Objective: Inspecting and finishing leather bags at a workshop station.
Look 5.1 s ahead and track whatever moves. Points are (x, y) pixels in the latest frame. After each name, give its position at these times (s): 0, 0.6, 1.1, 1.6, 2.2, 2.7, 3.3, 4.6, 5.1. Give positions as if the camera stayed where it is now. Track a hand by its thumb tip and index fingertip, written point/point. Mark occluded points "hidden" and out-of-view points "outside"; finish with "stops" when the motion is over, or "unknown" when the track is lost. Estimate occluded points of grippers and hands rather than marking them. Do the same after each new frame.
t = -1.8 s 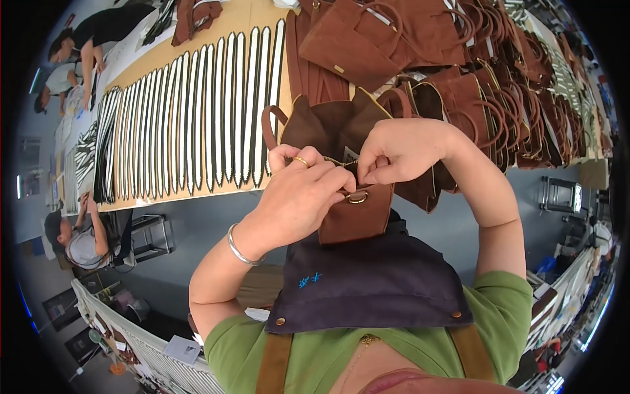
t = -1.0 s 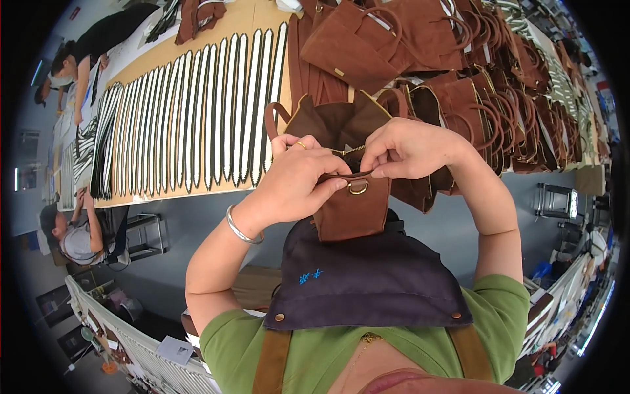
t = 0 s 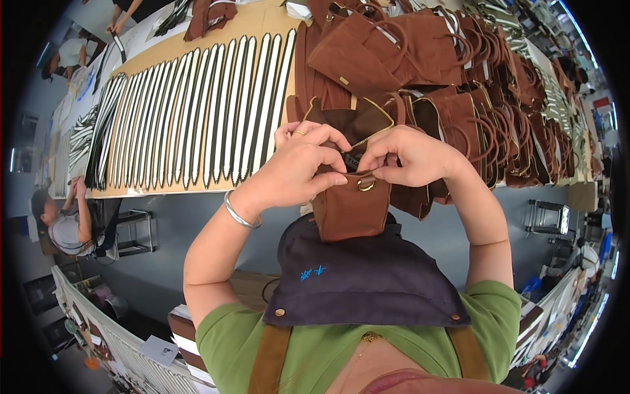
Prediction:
brown leather handbag with gold zipper: (350, 169) (347, 172) (348, 174) (344, 169) (342, 167) (341, 142) (350, 157) (320, 171) (332, 160)
left hand: (340, 180)/(334, 179) (343, 179)/(343, 173) (345, 179)/(345, 177) (327, 174)/(328, 171) (338, 190)/(337, 179) (346, 233)/(347, 224) (326, 215)/(322, 203) (264, 233)/(269, 235) (250, 211)/(256, 206)
right hand: (378, 174)/(366, 171) (368, 174)/(366, 170) (363, 174)/(362, 174) (375, 166)/(364, 159) (358, 182)/(360, 177) (371, 236)/(379, 228) (331, 195)/(336, 181) (357, 156)/(353, 154) (369, 143)/(379, 124)

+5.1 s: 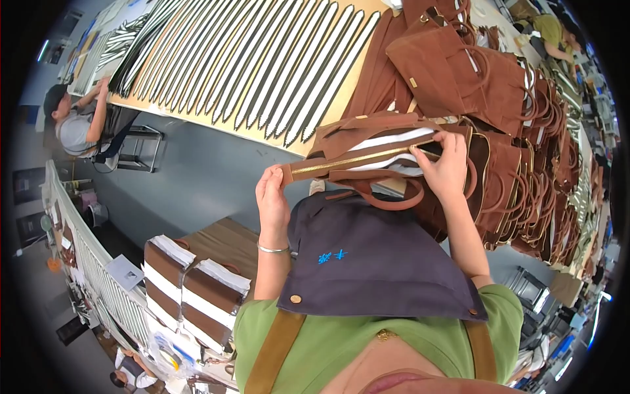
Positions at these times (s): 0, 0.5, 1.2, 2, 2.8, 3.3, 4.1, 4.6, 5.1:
brown leather handbag with gold zipper: (379, 153) (369, 164) (373, 170) (373, 159) (398, 150) (393, 148) (434, 145) (429, 146) (443, 145)
brown leather handbag with white lining: (435, 71) (435, 71) (435, 71) (435, 71) (435, 71) (435, 71) (435, 71) (435, 71) (432, 58)
left hand: (277, 170)/(285, 167) (272, 173)/(284, 171) (293, 174)/(295, 169) (303, 152)/(307, 149) (366, 212)/(371, 188) (365, 151)/(362, 129) (405, 150)/(403, 128) (370, 164)/(385, 149) (468, 84)/(460, 65)
right hand: (417, 152)/(434, 138) (424, 195)/(422, 164) (424, 189)/(431, 166) (420, 176)/(426, 168) (445, 127)/(440, 119) (406, 187)/(434, 154) (463, 155)/(471, 139) (456, 158)/(475, 142) (445, 176)/(465, 157)

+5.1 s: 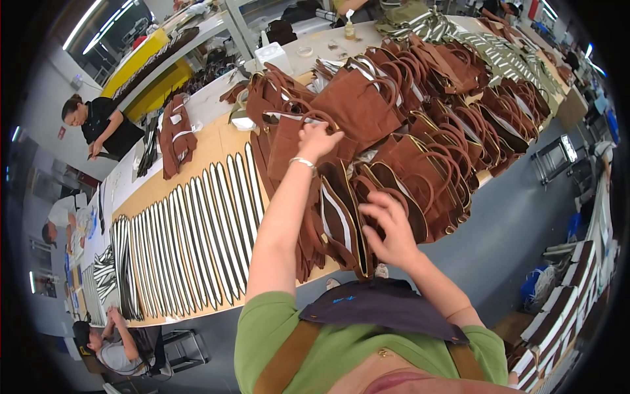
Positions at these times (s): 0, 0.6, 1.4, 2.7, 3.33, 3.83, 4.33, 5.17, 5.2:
brown leather handbag with gold zipper: (342, 219) (332, 226) (348, 203) (347, 185) stops
brown leather handbag with white lining: (300, 146) (249, 134) (281, 286) (309, 250) (306, 254) stops
left hand: (336, 136)/(322, 126) (190, 111)/(193, 105) (211, 293)/(204, 253) (315, 289)/(321, 284) (307, 260)/(296, 244) (277, 241)/(277, 225) (274, 239)/(282, 230) (296, 261)/(290, 252) (298, 258)/(291, 249)
right hand: (365, 232)/(361, 210) (311, 284)/(302, 260) (322, 218)/(307, 224) (327, 247)/(314, 246) (324, 236)/(311, 238) (317, 232)/(292, 222) (320, 247)/(310, 239) (316, 230)/(306, 217) (317, 231)/(304, 220)

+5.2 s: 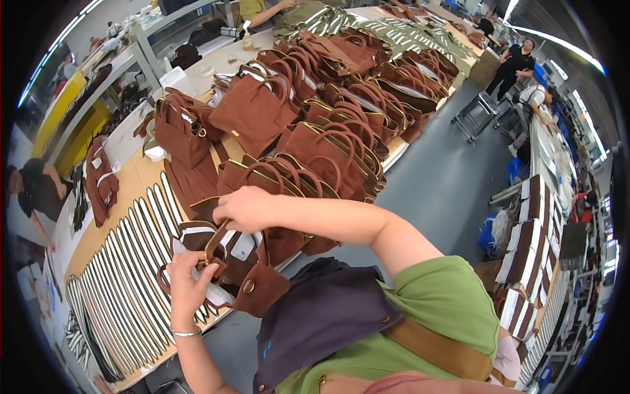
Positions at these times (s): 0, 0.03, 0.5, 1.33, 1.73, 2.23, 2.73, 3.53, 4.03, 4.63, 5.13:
brown leather handbag with white lining: (228, 264) (228, 264) (232, 266) (221, 278) (226, 281) (230, 282) (224, 288) stops
left hand: (220, 272)/(212, 265) (221, 269)/(212, 262) (207, 261)/(197, 255) (225, 286)/(219, 281) (245, 283)/(235, 286) (244, 282)/(234, 285) (231, 288)/(220, 292) (234, 289)/(228, 289) stops
right hand: (231, 236)/(218, 227) (232, 238)/(217, 230) (231, 252)/(233, 246) (253, 251)/(229, 245) (242, 258)/(235, 256) (237, 256)/(231, 250) (240, 259)/(237, 268) (234, 265)/(233, 272) (233, 265)/(231, 272) (233, 266)/(234, 273) (240, 265)/(237, 271)

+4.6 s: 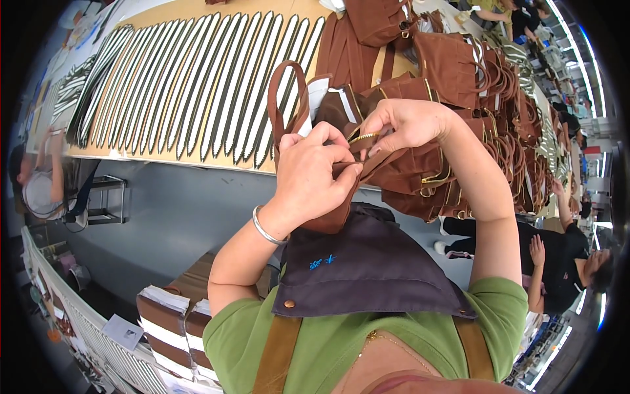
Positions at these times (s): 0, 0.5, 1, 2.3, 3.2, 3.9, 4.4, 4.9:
brown leather handbag with white lining: (335, 163) (336, 163) (333, 164) (321, 133) (326, 131) (321, 134) (289, 104) (336, 105)
left hand: (356, 172)/(348, 169) (354, 171)/(348, 168) (354, 171)/(348, 170) (297, 103)/(292, 97) (318, 100)/(311, 98) (317, 111)/(301, 101) (268, 79)/(258, 77) (322, 86)/(305, 82)
right hand: (375, 154)/(366, 159) (382, 159)/(368, 160) (372, 168)/(362, 162) (374, 198)/(370, 188) (443, 202)/(455, 192) (481, 192)/(493, 197) (503, 230)/(508, 230) (446, 277)/(450, 272)

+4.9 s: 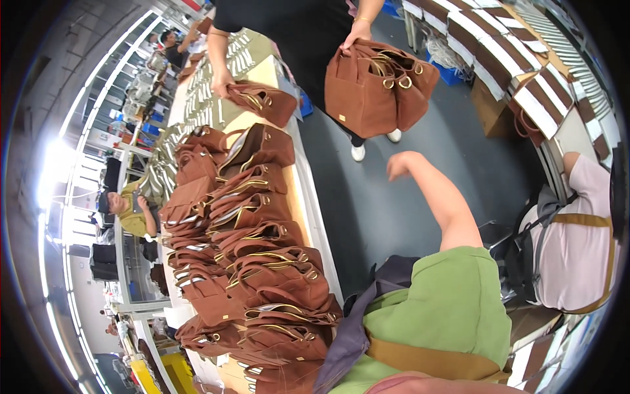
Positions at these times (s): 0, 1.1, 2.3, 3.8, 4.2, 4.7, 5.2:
brown leather handbag with white lining: (287, 380) outside outside stops
right hand: (395, 169)/(387, 159) outside outside outside outside outside outside

